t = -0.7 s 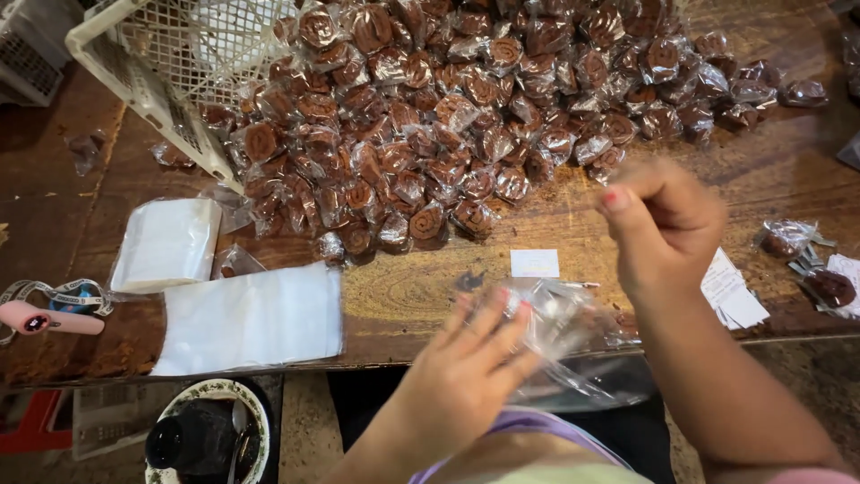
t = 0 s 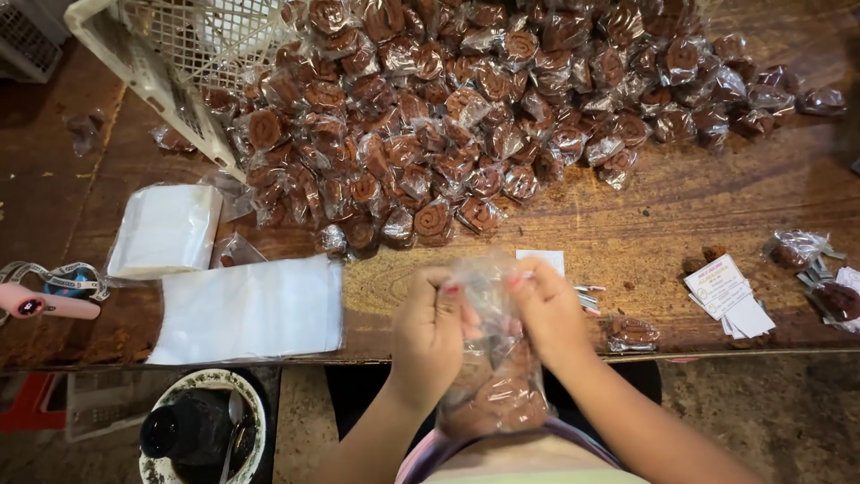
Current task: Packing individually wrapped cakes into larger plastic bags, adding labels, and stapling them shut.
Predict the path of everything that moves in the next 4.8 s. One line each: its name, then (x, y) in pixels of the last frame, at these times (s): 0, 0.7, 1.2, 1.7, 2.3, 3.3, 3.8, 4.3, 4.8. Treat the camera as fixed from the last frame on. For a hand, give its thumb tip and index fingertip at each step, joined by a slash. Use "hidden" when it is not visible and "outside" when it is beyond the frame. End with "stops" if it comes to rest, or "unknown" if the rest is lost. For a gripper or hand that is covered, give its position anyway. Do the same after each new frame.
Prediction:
clear plastic bag of wrapped cakes: (492, 356) (465, 288) (472, 300) (447, 314) (456, 313) (416, 309) (444, 318) (437, 321) (455, 316)
small metal stapler with pink end: (589, 298) (589, 298) (589, 298) (589, 298) (565, 279) (507, 310) (539, 285) (503, 298) (551, 276)
left hand: (451, 286)/(462, 294) (481, 304)/(472, 274) (493, 323)/(482, 321) (466, 317)/(480, 306) (488, 339)/(487, 306) (486, 334)/(475, 294) (487, 335)/(462, 297) (497, 342)/(471, 297) (493, 340)/(470, 294)
right hand: (508, 282)/(501, 278) (487, 295)/(481, 297) (498, 295)/(495, 288) (495, 315)/(499, 330) (563, 287)/(574, 296) (507, 306)/(499, 305) (563, 267)/(546, 263) (495, 293)/(486, 293) (572, 251)/(557, 257)

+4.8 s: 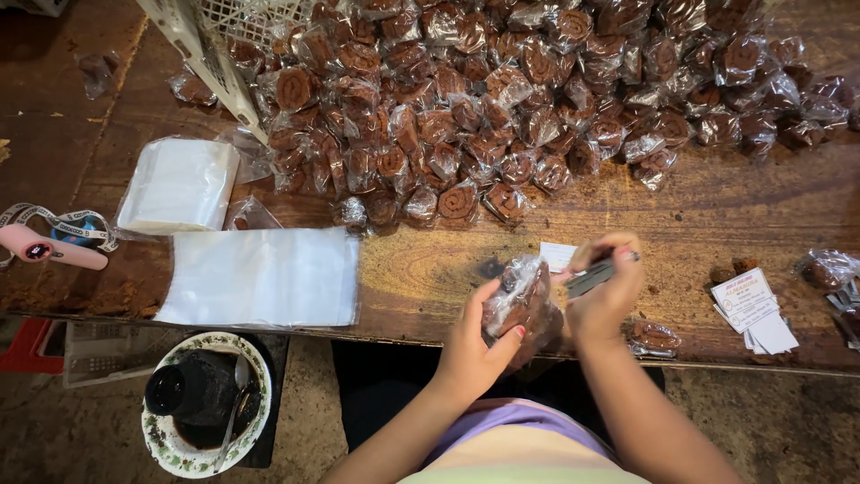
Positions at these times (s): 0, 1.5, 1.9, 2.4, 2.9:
clear plastic bag of wrapped cakes: (521, 309) (531, 315) (689, 259) outside outside
small metal stapler with pink end: (593, 274) (566, 272) (566, 284) (561, 277) (513, 292)
left hand: (517, 332)/(497, 284) (488, 317)/(470, 268) (505, 321)/(503, 284) (494, 321)/(499, 305) (514, 317)/(514, 311)
right hand: (616, 251)/(597, 256) (562, 284)/(573, 254) (715, 269)/(695, 239) (554, 297)/(562, 292) (521, 311)/(522, 314)

